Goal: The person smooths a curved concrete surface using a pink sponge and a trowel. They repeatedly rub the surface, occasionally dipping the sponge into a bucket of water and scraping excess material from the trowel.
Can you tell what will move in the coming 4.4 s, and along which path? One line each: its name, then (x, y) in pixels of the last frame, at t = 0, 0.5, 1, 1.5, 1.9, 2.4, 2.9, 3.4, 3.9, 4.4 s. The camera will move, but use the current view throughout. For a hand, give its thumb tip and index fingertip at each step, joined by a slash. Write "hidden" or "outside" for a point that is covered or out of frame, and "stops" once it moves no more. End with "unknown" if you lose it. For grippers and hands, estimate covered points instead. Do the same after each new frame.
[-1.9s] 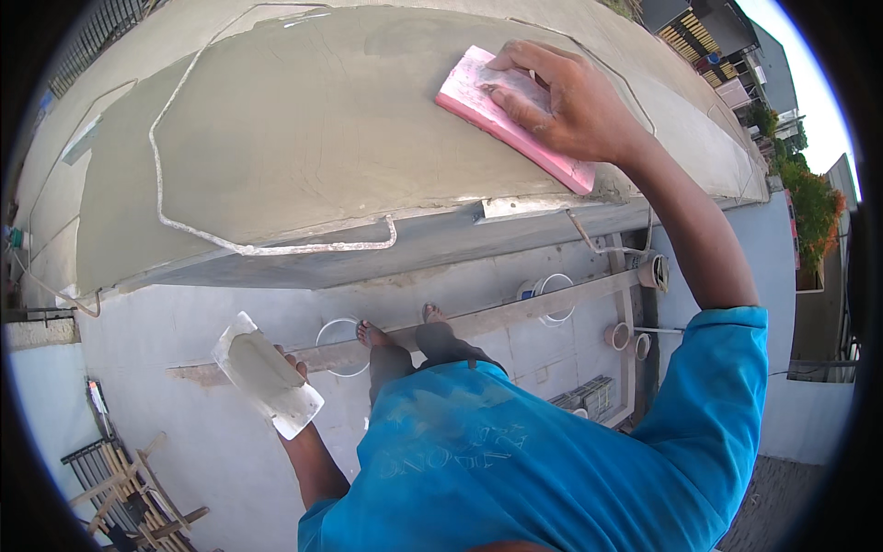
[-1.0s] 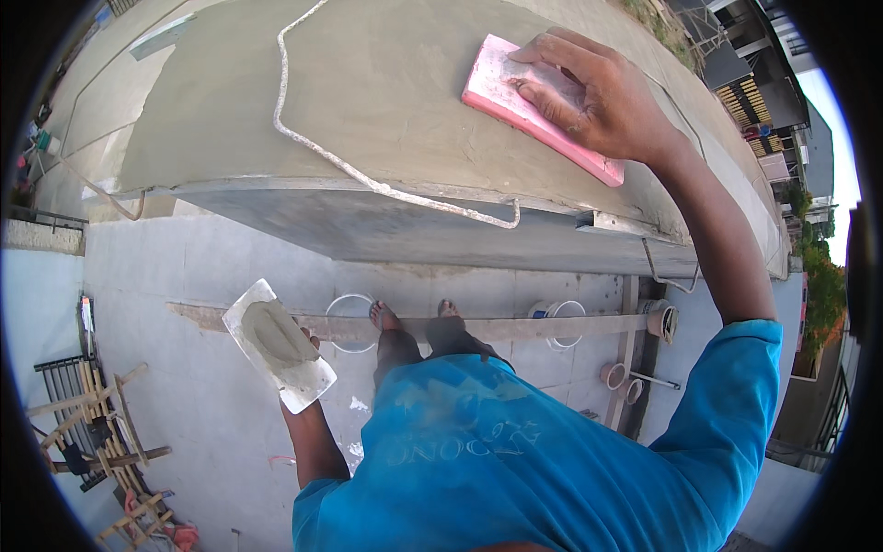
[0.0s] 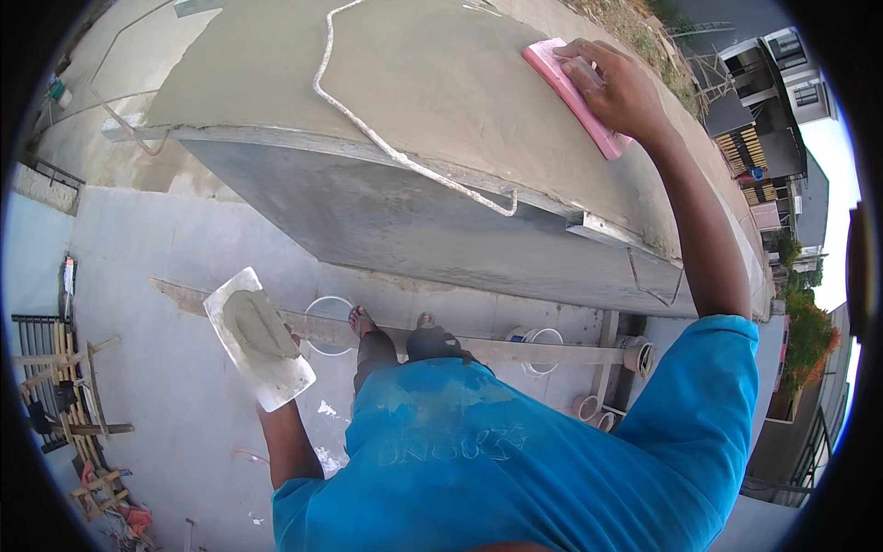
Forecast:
pink sponge float: (577, 97) (491, 36) (486, 46) (444, 112) (596, 107) (585, 101) (587, 120) (565, 152) (529, 299) (446, 347)
metal trowel with mortar: (259, 338) (253, 348) (239, 327) (232, 310) (231, 327) (233, 315) (234, 247) (300, 255) (436, 232) (379, 267)
left hand: (239, 315)/(249, 298) (224, 337)/(240, 309) (212, 307)/(229, 289) (222, 282)/(228, 272) (224, 297)/(223, 286) (237, 276)/(211, 247) (197, 256)/(228, 211) (253, 282)/(299, 216) (379, 300)/(424, 228) (398, 305)/(428, 271)
right hand: (559, 54)/(555, 43) (469, 7)/outside (479, 12)/outside (468, 118)/(434, 108) (584, 72)/(567, 60) (566, 73)/(555, 64) (577, 95)/(562, 72) (557, 131)/(539, 107) (583, 334)/(551, 264) (470, 338)/(449, 298)

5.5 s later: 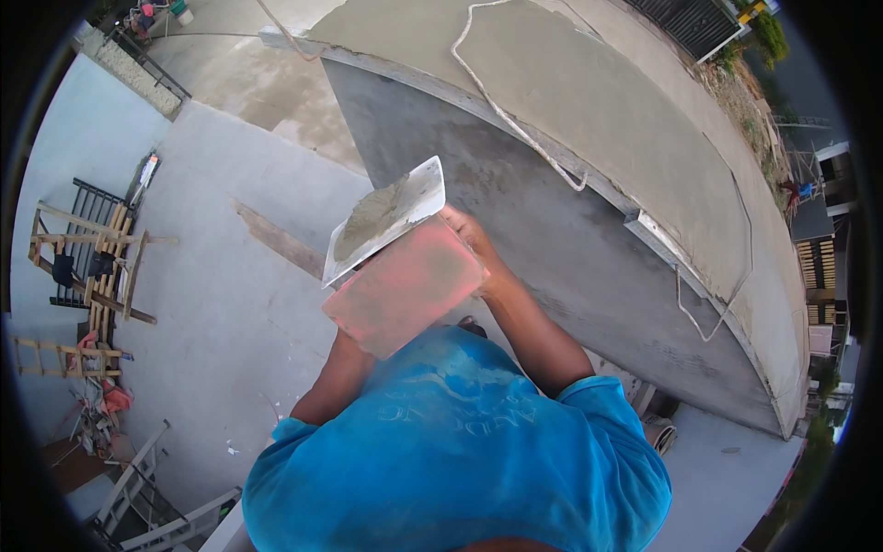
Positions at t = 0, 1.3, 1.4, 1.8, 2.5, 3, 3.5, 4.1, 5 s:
pink sponge float: (406, 287) (273, 298) (281, 273) (271, 201) (258, 168) (262, 170) (238, 146) outside (459, 13)
metal trowel with mortar: (386, 219) (482, 209) (502, 204) (550, 226) (582, 248) (594, 265) (571, 308) (542, 309) (557, 334)
bent metal rod clamp: (454, 50) (454, 50) (454, 50) (494, 22) (618, 57) (737, 138) (714, 190) (712, 171) (712, 171)
left hand: (356, 256)/(400, 237) (248, 278)/(277, 251) (248, 249)/(279, 223) (236, 170)/(271, 144) (237, 130)/(272, 109) (245, 140)/(275, 121) (208, 118)/(235, 95) outside outside
right hand: (420, 236)/(402, 207) (548, 232)/(529, 149) (557, 225)/(548, 145) (623, 241)/(597, 154) (647, 273)/(628, 185) (660, 295)/(648, 201) (617, 310)/(602, 248) (568, 323)/(556, 294) (577, 351)/(571, 324)

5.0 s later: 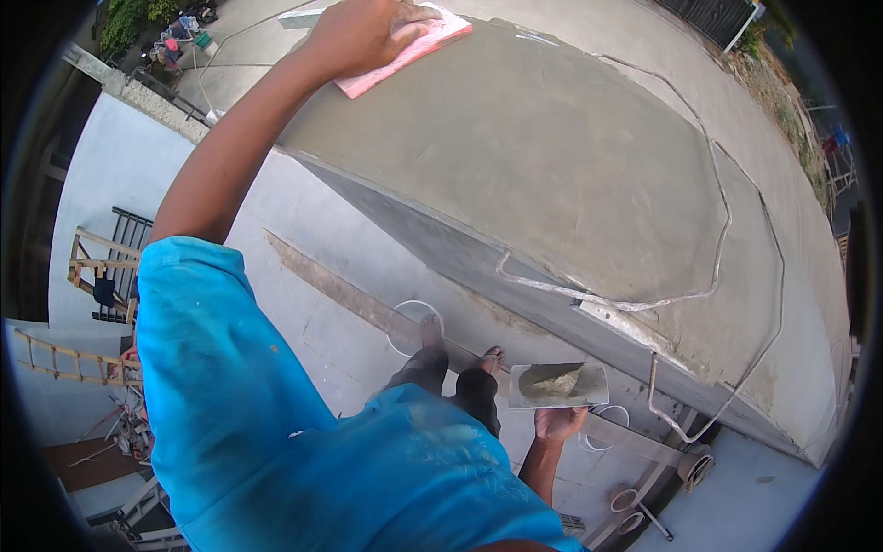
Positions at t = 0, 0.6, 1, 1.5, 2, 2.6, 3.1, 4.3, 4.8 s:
pink sponge float: (404, 50) (353, 42) (353, 40) (338, 45) (304, 81) (293, 72) (395, 102) (429, 81) (447, 102)
metal trowel with mortar: (559, 385) (557, 386) (548, 385) (548, 384) (544, 377) (541, 367) stops
left hand: (403, 18)/(390, 8) (353, 25)/(363, 17) (355, 26)/(352, 21) (328, 24)/(319, 22) (331, 42)/(324, 39) (287, 50)/(280, 49) (371, 68)/(367, 50) (413, 50)/(391, 38) (452, 62)/(436, 39)
right hand: (577, 406)/(576, 374) (576, 409)/(577, 377) (569, 407)/(568, 374) (569, 403)/(568, 369) (566, 398)/(562, 365) (566, 386)/(561, 352) (570, 388)/(564, 354) (567, 389)/(560, 354) (566, 387)/(557, 356)

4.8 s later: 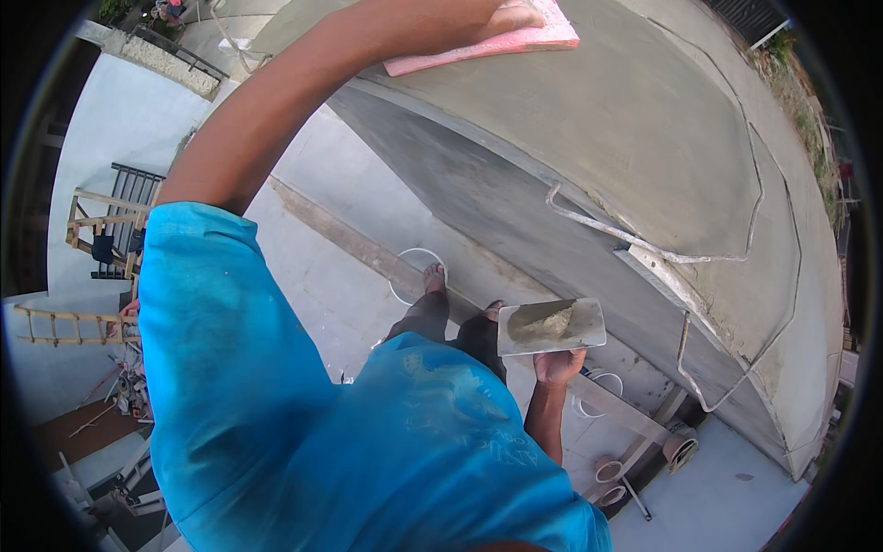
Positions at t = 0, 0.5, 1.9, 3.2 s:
pink sponge float: (486, 39) (492, 25) (382, 29) outside
left hand: outside outside (403, 1)/outside outside

